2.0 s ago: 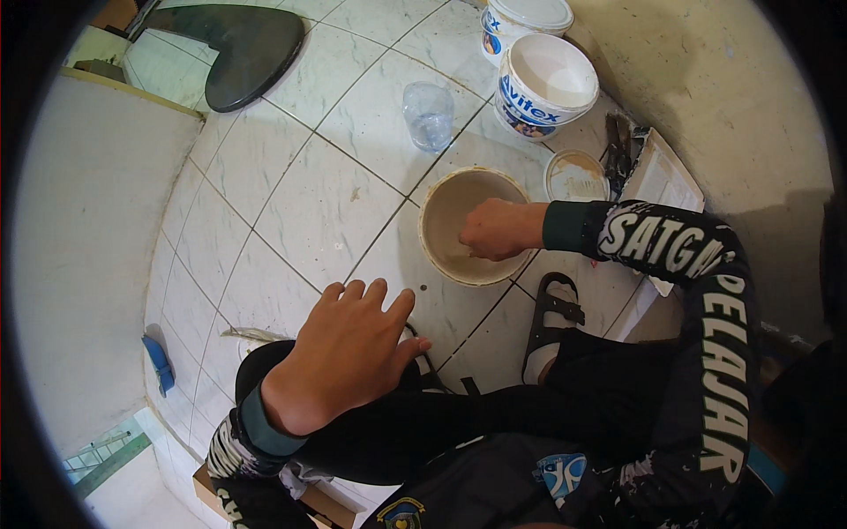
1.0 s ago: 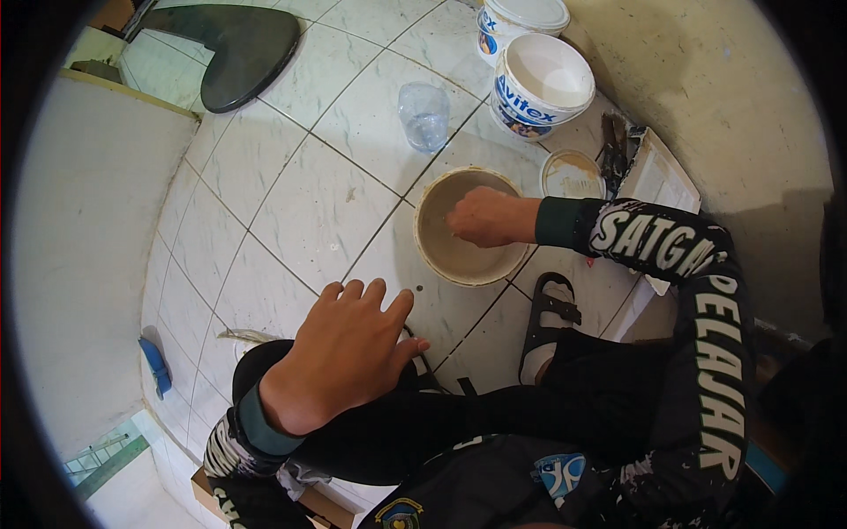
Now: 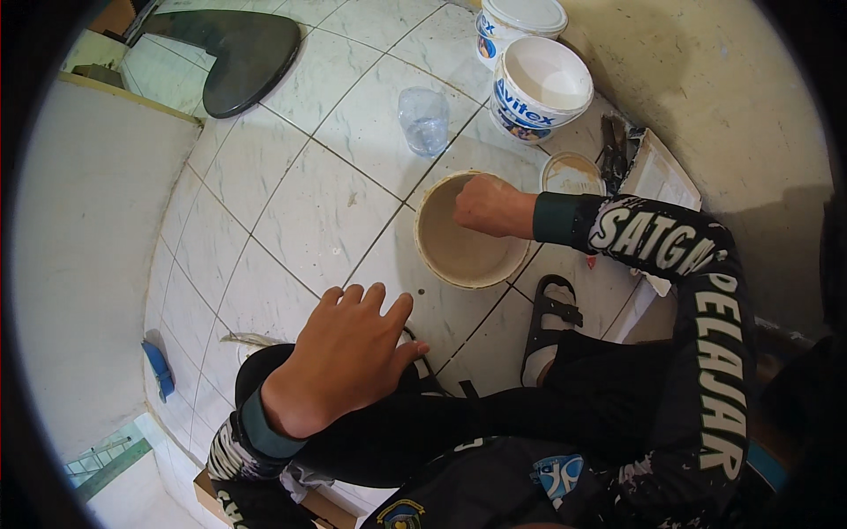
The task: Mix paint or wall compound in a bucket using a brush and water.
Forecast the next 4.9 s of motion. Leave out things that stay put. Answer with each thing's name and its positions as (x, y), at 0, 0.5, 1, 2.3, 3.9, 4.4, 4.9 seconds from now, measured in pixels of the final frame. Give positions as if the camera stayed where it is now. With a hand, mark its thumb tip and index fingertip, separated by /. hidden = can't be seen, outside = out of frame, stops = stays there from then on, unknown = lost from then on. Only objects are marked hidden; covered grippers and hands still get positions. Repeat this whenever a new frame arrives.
clear plastic water container: (423, 120) (423, 120) (423, 120) (423, 120) (423, 120) (443, 110) (458, 100)
right hand: (477, 221)/(479, 219) (479, 231)/(483, 228) (480, 232)/(484, 231) (473, 233)/(475, 230) (452, 123)/(446, 106) (469, 111)/(463, 101) (477, 129)/(470, 107)

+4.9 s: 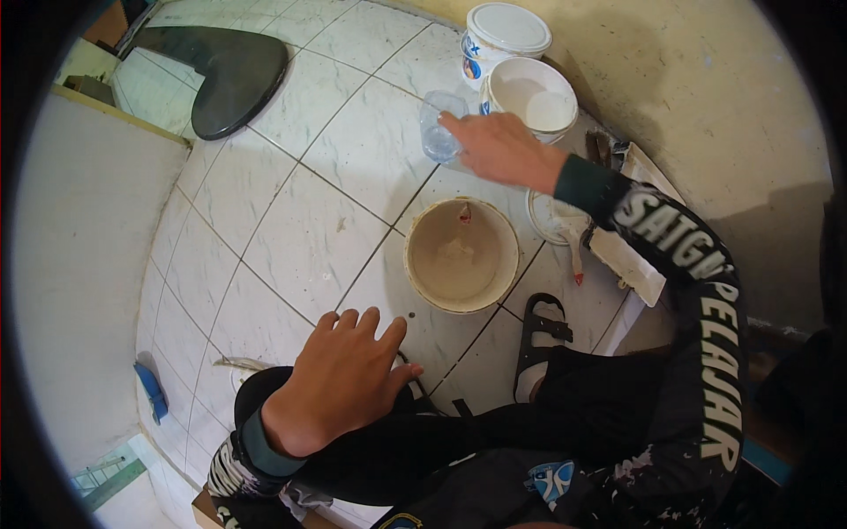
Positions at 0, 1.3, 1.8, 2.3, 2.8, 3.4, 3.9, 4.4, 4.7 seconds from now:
cream paint-stained mixing bucket: (462, 255) (462, 255) (462, 255) (460, 256) (452, 276) (266, 428) hidden hidden hidden
paint-covered brush: (462, 226) (446, 259) (466, 253) (483, 269) (480, 269) (354, 444) hidden hidden hidden
left hand: (412, 370)/(393, 327) (409, 365)/(388, 324) (397, 253)/(394, 248) (434, 198)/(434, 211) (411, 263)/(400, 250) (283, 472)/(265, 457) unknown
right hand: (461, 155)/(454, 134) (473, 261)/(470, 255) (500, 251)/(488, 235) (517, 271)/(501, 252) (513, 270)/(496, 254) (445, 504)/(396, 448) unknown

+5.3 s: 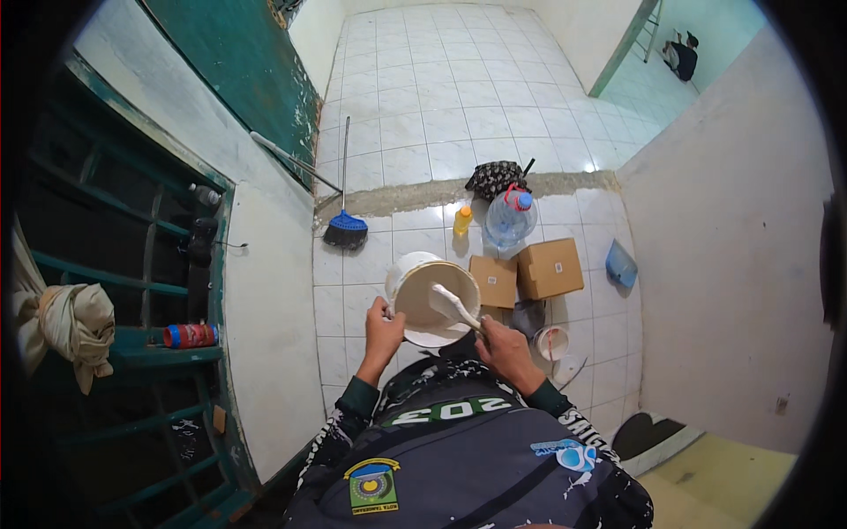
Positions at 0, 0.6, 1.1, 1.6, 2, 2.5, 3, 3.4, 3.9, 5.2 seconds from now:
cream paint-stained mixing bucket: (434, 299) (408, 181) (395, 85) (412, 40) (433, 10) outside outside outside outside outside
paint-covered brush: (457, 308) (431, 173) (415, 84) (426, 31) (444, 4) outside outside outside outside outside
left hand: (399, 314)/(389, 315) (377, 198)/(369, 203) (374, 95)/(365, 99) (392, 46)/(386, 48) (414, 16)/(408, 17) outside outside outside outside outside
right hand: (478, 342)/(484, 328) (459, 201)/(462, 187) (430, 97)/(435, 89) (440, 41)/(443, 35) (457, 10)/(460, 7) outside outside outside outside outside

